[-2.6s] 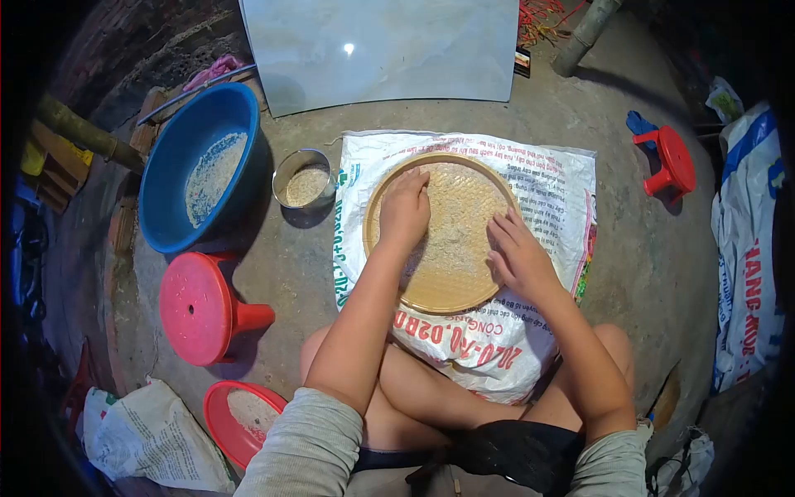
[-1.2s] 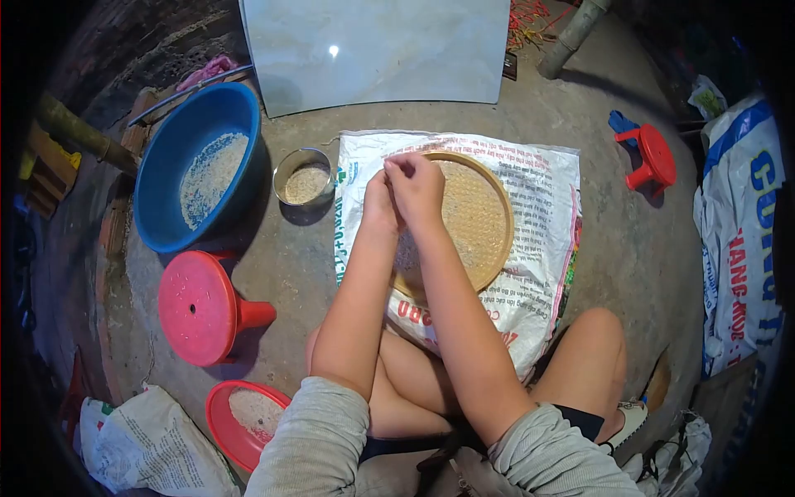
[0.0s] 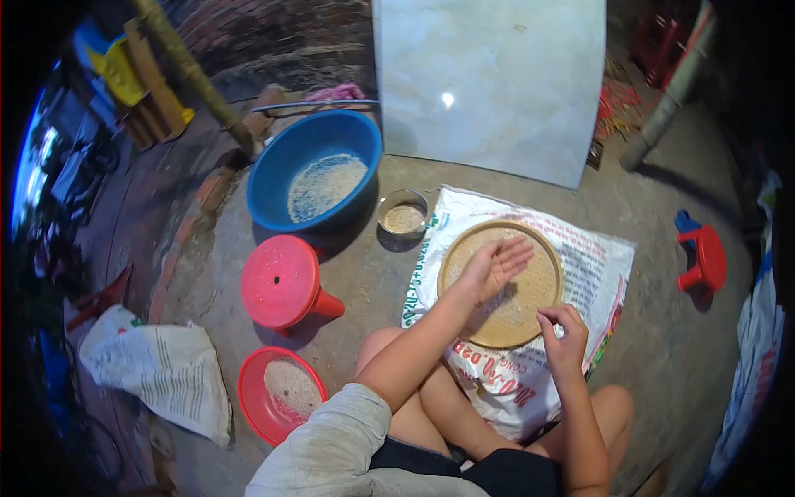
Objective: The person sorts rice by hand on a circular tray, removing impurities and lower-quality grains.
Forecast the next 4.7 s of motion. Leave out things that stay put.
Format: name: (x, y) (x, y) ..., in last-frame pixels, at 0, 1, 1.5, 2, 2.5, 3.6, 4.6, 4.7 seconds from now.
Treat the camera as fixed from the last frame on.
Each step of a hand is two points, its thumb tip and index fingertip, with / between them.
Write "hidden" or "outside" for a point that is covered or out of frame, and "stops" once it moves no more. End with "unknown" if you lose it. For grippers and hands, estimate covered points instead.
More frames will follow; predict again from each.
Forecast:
left hand: (499, 239)/(521, 236) (499, 241)/(513, 246) (510, 250)/(526, 253) (485, 232)/(502, 231) (494, 235)/(508, 236) (502, 232)/(519, 242) (471, 216)/(485, 218) (474, 217)/(489, 218)
right hand: (543, 318)/(545, 313) (514, 293)/(516, 287) (530, 266)/(529, 258) (517, 282)/(519, 275) (525, 271)/(537, 249) (520, 279)/(520, 273) (500, 227)/(501, 225) (507, 233)/(508, 231)

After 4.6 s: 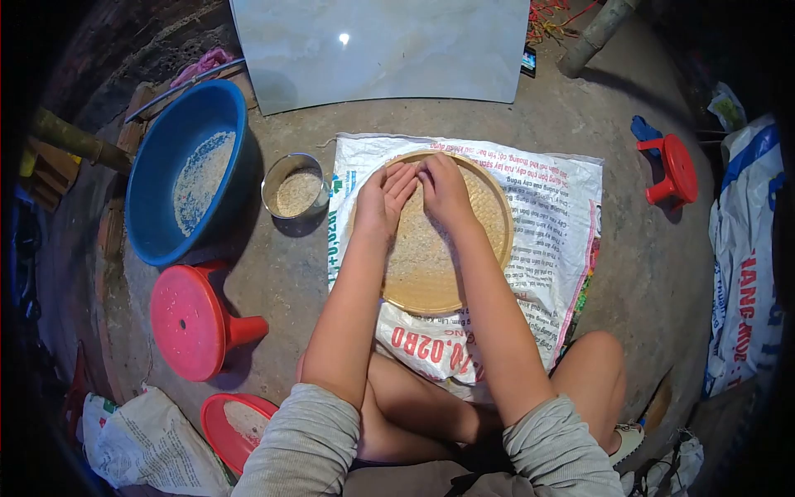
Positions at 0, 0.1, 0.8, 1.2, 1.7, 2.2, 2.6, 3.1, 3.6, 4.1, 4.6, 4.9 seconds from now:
left hand: (382, 166)/(402, 163) (385, 167)/(406, 162) (407, 186)/(432, 181) (403, 182)/(428, 172) (442, 199)/(465, 202) (292, 156)/(290, 155) (403, 162)/(417, 162) (439, 195)/(457, 194) (432, 193)/(452, 192) (446, 198)/(470, 196) (401, 172)/(423, 170) (379, 150)/(402, 146)
right hand: (424, 172)/(424, 170) (436, 179)/(436, 176) (462, 215)/(462, 210) (460, 222)/(456, 202) (464, 227)/(458, 207) (450, 244)/(452, 206) (441, 260)/(438, 252) (463, 228)/(459, 213) (460, 245)/(461, 236) (456, 231)/(450, 217) (542, 144)/(537, 135) (543, 90)/(544, 78)

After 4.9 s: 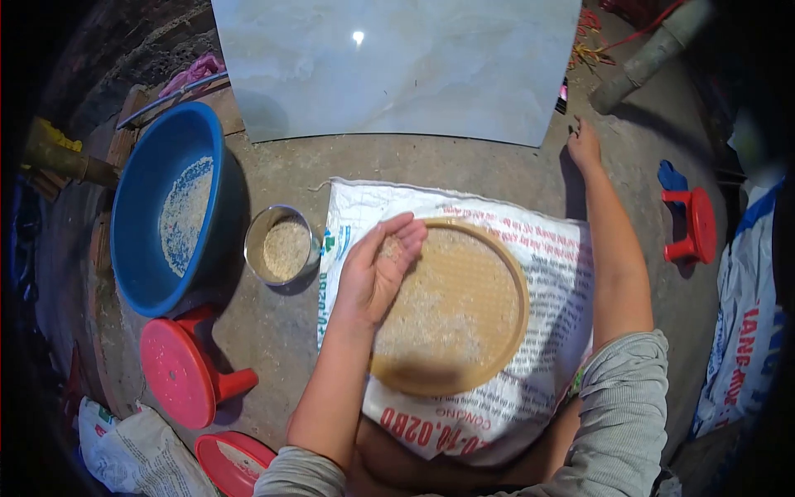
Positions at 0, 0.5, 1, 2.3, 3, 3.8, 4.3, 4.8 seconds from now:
left hand: (377, 226)/(406, 218) (391, 222)/(413, 218) (388, 227)/(411, 219) (325, 355)/(344, 338) (316, 443)/(342, 430) (302, 446)/(317, 438) outside unknown
right hand: (574, 131)/(576, 116) (563, 122)/(567, 92) (581, 139)/(604, 119) outside outside outside (664, 492)/outside unknown

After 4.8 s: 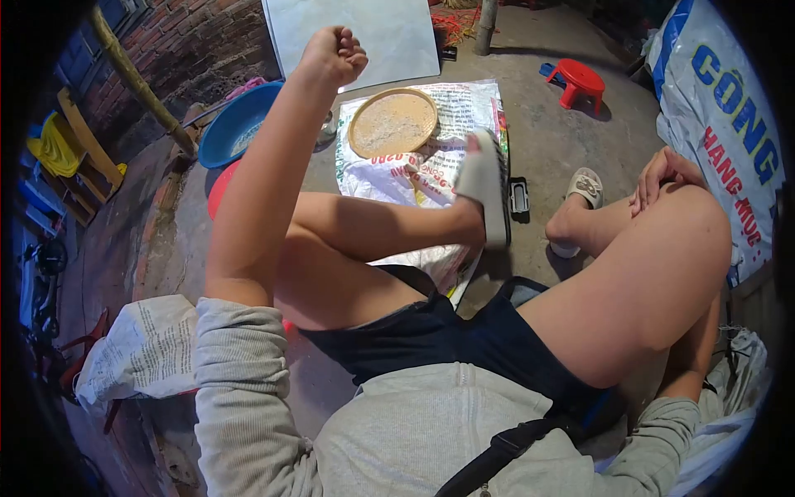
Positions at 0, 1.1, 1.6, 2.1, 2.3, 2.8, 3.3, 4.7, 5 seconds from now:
round woven tray: (393, 123) (393, 123) (393, 123) (394, 126) (393, 128) (380, 84) (394, 85) (386, 41) (386, 49)
white woven sack with red print: (420, 174) (420, 174) (420, 174) (420, 174) (420, 174) (420, 174) (420, 174) (529, 160) (566, 166)
small black plastic holder: (518, 199) (518, 199) (518, 199) (518, 199) (523, 203) (519, 119) (533, 125) hidden hidden
left hand: (350, 29)/(341, 35) (351, 109)/(351, 111) (337, 137)/(342, 140) (364, 146)/(359, 163) (359, 150)/(360, 164) (342, 116)/(349, 126) (347, 104)/(353, 114) (325, 75)/(328, 89) (325, 82)/(328, 96)
right hand: (664, 149)/(659, 208) (598, 138)/(612, 161) (468, 106)/(481, 113) (517, 183)/(552, 186) (519, 194)/(535, 200) (528, 113)/(534, 118) (519, 124)/(531, 135) (616, 49)/(612, 55) (669, 98)/(663, 102)

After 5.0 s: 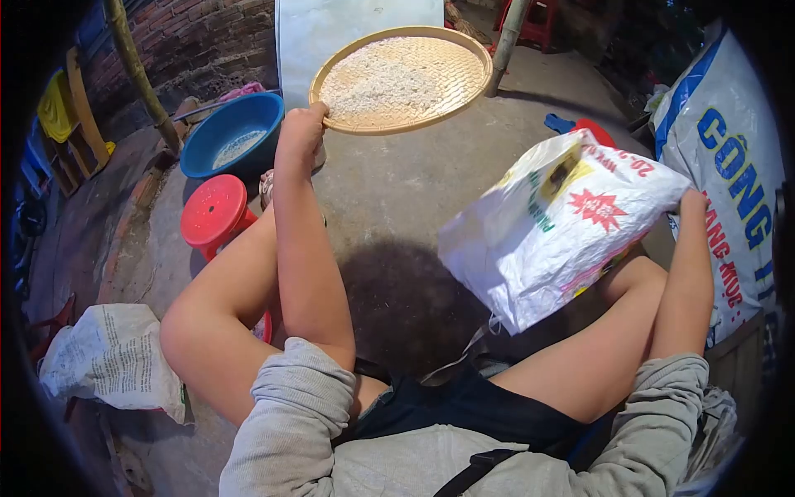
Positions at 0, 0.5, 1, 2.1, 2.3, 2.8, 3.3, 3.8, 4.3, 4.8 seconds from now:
round woven tray: (400, 80) (405, 79) (486, 66) (425, 144) (417, 154) (408, 173) (407, 173) (411, 177) (399, 166) (402, 169)
steel cup of rice: (307, 147) (307, 147) (307, 147) (307, 147) (307, 147) (309, 145) (335, 138) (366, 131) (343, 146) (342, 144)
white woven sack with red print: (562, 224) (660, 225) (642, 228) (583, 219) stops
left hand: (325, 107)/(326, 124) (330, 105)/(330, 122) (363, 44)/(348, 62) (381, 147)/(380, 160) (378, 149)/(371, 164) (311, 146)/(321, 160) (337, 147)/(341, 154) (365, 145)/(366, 152) (343, 156)/(349, 165) (345, 154)/(348, 161)
right hand: (679, 165)/(671, 168) (733, 256)/(725, 256) (698, 215)/(686, 216) (467, 143)/(473, 140) (461, 163)/(465, 159) (451, 171)/(455, 166) (451, 170)/(457, 166) (460, 171)/(457, 175) (434, 155)/(439, 151) (420, 162)/(419, 159)

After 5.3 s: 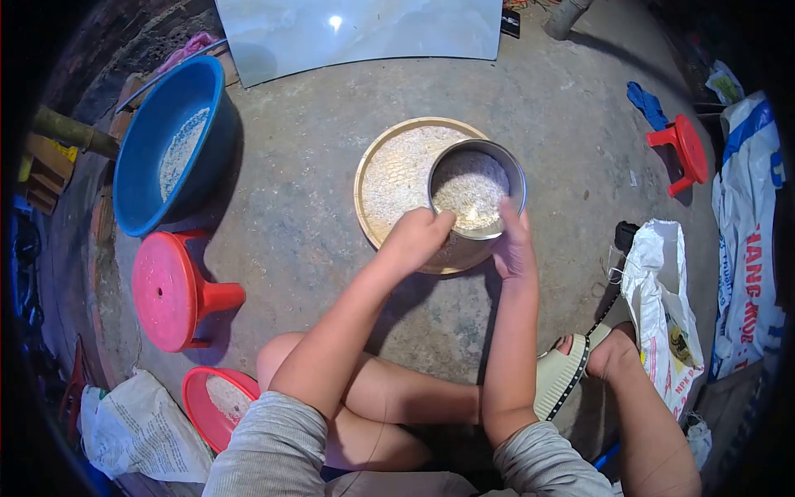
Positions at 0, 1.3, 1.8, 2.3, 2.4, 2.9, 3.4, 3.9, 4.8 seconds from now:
round woven tray: (432, 195) (432, 195) (432, 195) (432, 195) (432, 195) (432, 195) (432, 195) (439, 197) (493, 206)
steel cup of rice: (477, 189) (504, 188) (465, 188) (437, 161) (437, 159) (412, 150) (323, 157) (303, 160) (301, 161)
left hand: (447, 210)/(435, 242) (430, 171)/(429, 159) (445, 198)/(428, 150) (425, 203)/(410, 133) (425, 203)/(409, 132) (400, 167)/(359, 128) (293, 167)/(303, 167) (293, 185)/(280, 189) (412, 179)/(416, 175)
right hand: (522, 192)/(497, 173) (550, 200)/(534, 178) (510, 188)/(499, 175) (485, 196)/(467, 188) (479, 198)/(458, 192) (473, 200)/(459, 191) (504, 202)/(504, 189) (513, 208)/(521, 193) (569, 218)/(571, 204)

